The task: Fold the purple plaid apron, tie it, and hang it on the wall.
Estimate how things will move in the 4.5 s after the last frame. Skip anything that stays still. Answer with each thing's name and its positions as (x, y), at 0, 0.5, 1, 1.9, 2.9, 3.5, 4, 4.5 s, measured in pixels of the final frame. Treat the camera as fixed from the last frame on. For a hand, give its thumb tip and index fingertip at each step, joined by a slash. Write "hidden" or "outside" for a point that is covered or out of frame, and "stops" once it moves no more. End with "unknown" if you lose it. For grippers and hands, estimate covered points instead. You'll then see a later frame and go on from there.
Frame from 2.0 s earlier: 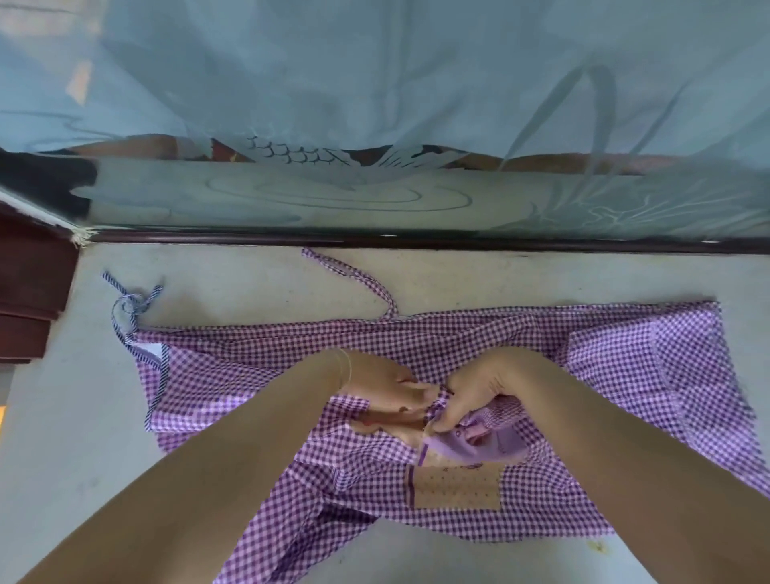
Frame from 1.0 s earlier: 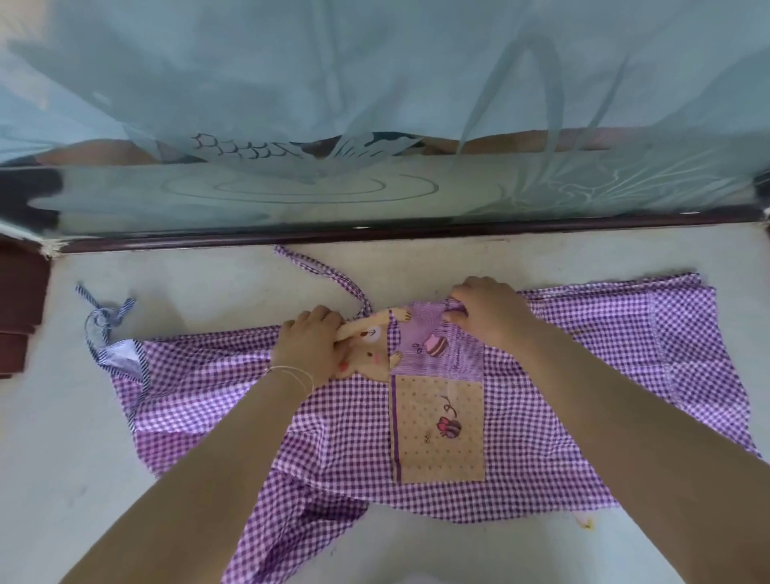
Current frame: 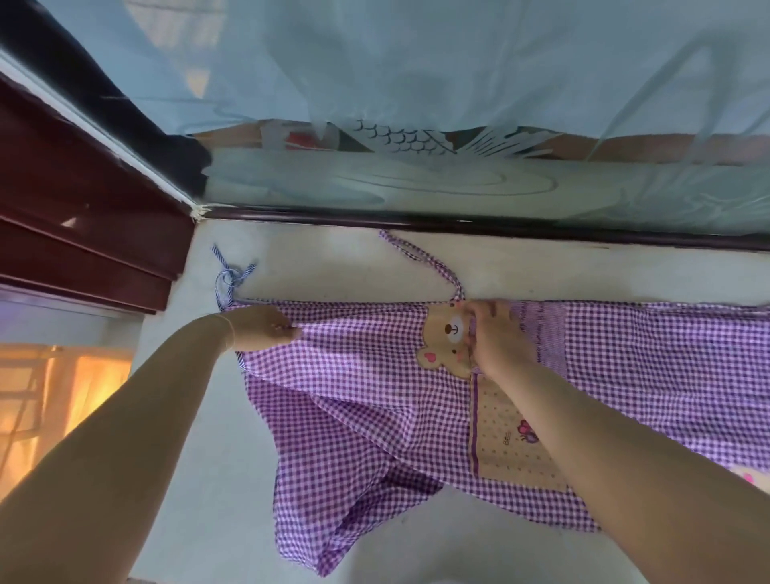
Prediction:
purple plaid apron: (505, 403) (500, 407) (500, 404) (520, 449) (562, 426) (536, 425) (520, 406) (510, 404)
left hand: (303, 329)/(280, 346) (281, 305)/(263, 315) (278, 382)/(268, 386) (293, 510)/(306, 486) (445, 429)/(433, 366) (424, 410)/(409, 366) (329, 358)/(304, 342) (284, 334)/(275, 342)
right hand: (470, 345)/(466, 303) (462, 347)/(463, 306) (392, 374)/(395, 354) (374, 527)/(404, 510) (460, 459)/(499, 443) (628, 354)/(632, 333) (467, 414)/(489, 367) (479, 404)/(503, 360)

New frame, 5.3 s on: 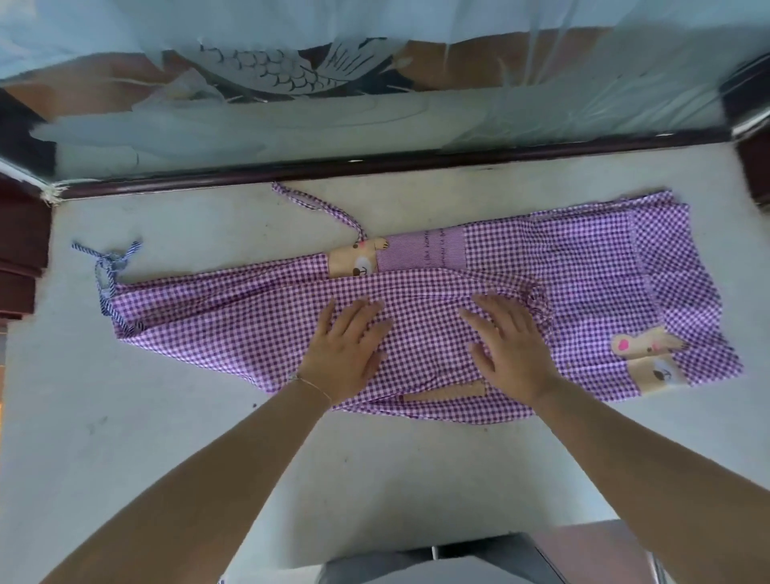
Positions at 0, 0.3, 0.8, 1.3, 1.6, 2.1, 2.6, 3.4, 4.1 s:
purple plaid apron: (439, 319) (445, 317) (456, 308) (476, 367) (482, 361) (489, 360) (483, 371) (469, 379) (497, 368)
left hand: (384, 354)/(386, 322) (395, 414)/(416, 364) (378, 365)/(386, 335) (391, 374)/(395, 364) (395, 342)/(390, 333) (463, 339)/(428, 322) (469, 314)/(457, 317) (546, 357)/(522, 317) (564, 358)/(526, 310)
right hand: (469, 345)/(464, 310) (466, 431)/(458, 364) (542, 378)/(535, 350) (541, 355)/(537, 346) (521, 333)/(525, 325) (509, 323)/(525, 316) (526, 320)/(530, 305) (577, 327)/(574, 314) (577, 364)/(572, 326)

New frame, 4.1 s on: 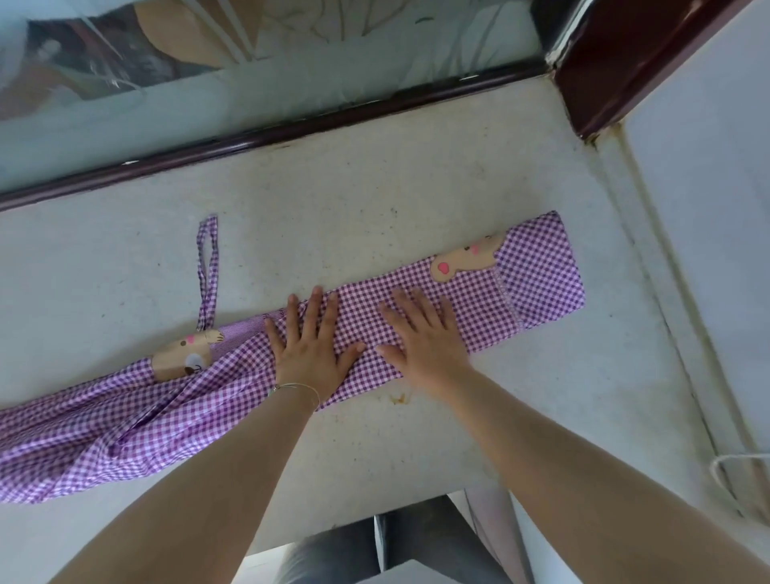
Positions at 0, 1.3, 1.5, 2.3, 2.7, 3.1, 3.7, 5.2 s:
purple plaid apron: (289, 361) (281, 369) (261, 374) (234, 381) (244, 380) (227, 383) (205, 395) (282, 368)
left hand: (361, 339)/(329, 293) (202, 385)/(191, 362) (152, 435)/(133, 412) (198, 412)/(199, 368) (143, 405)/(122, 369) (129, 408)/(116, 370) (8, 483)/(38, 485) (174, 448)/(138, 412)
right hand: (379, 342)/(383, 302) (218, 392)/(226, 346) (207, 394)/(218, 345) (210, 392)/(223, 341) (222, 387)/(235, 341) (148, 410)/(150, 368) (141, 409)/(139, 367) (207, 385)/(210, 374)

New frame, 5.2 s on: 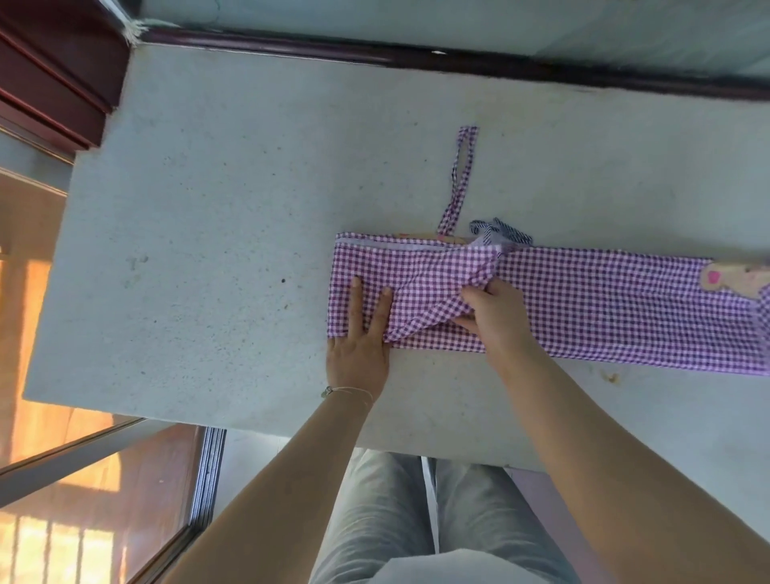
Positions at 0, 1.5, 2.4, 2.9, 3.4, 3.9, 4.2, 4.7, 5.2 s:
purple plaid apron: (553, 301) (569, 294) (567, 295) (572, 295) (618, 296) (650, 299) (643, 290) (647, 250) (618, 251)
left hand: (399, 332)/(382, 287) (454, 306)/(434, 253) (439, 297)/(432, 249) (386, 312)/(366, 277) (500, 308)/(483, 256) (494, 323)/(501, 293) (496, 321)/(494, 279) (520, 345)/(510, 303) (517, 340)/(544, 327)
right hand: (460, 288)/(458, 280) (507, 180)/(495, 185) (435, 293)/(443, 259) (406, 311)/(424, 269) (513, 247)/(485, 247) (549, 296)/(547, 274) (518, 299)/(529, 264) (530, 353)/(531, 338) (535, 390)/(541, 354)

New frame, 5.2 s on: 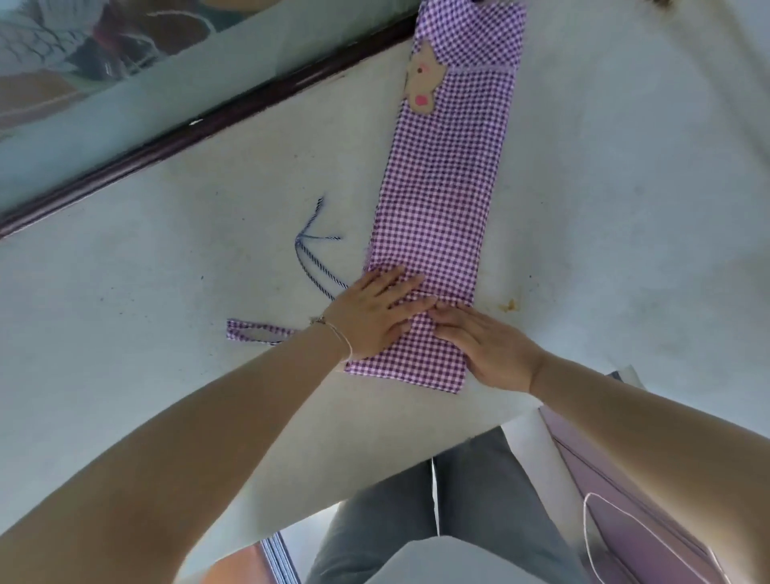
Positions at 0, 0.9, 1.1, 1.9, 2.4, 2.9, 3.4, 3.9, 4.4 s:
purple plaid apron: (439, 199) (421, 191) (414, 194) (413, 192) (410, 182) (413, 186) (420, 193) (416, 197) (418, 220)
right hand: (452, 356)/(433, 325) (460, 276)/(463, 268) (457, 275)/(469, 267) (456, 272)/(462, 279) (481, 296)/(461, 242) (481, 297)/(451, 246) (469, 296)/(453, 262) (463, 236)/(468, 251) (468, 268)/(461, 210)

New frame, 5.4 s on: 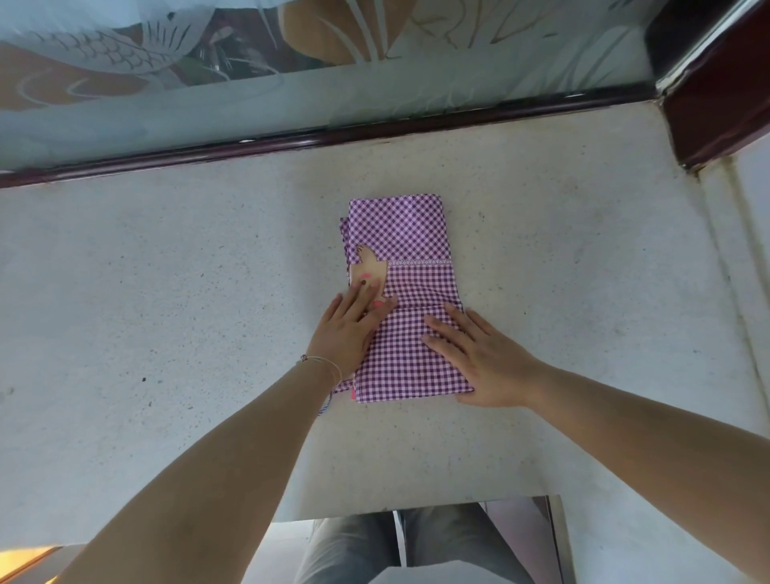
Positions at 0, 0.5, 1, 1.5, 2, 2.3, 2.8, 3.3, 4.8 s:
purple plaid apron: (405, 301) (400, 313) (390, 278) (391, 284) (391, 304) (390, 303) (355, 298) (334, 338) (144, 290)
left hand: (380, 326)/(391, 296) (375, 344)/(385, 312) (357, 332)/(358, 311) (300, 337)/(307, 339) (423, 376)/(411, 311) (391, 355)/(405, 307) (372, 321)/(367, 320) (337, 347)/(326, 324) (93, 316)/(71, 283)
right hand: (452, 403)/(428, 335) (438, 378)/(432, 342) (434, 262)/(441, 270) (438, 275)/(442, 292) (436, 306)/(452, 283) (417, 369)/(414, 309) (381, 317)/(383, 298) (353, 362)/(341, 342) (13, 197)/(24, 178)

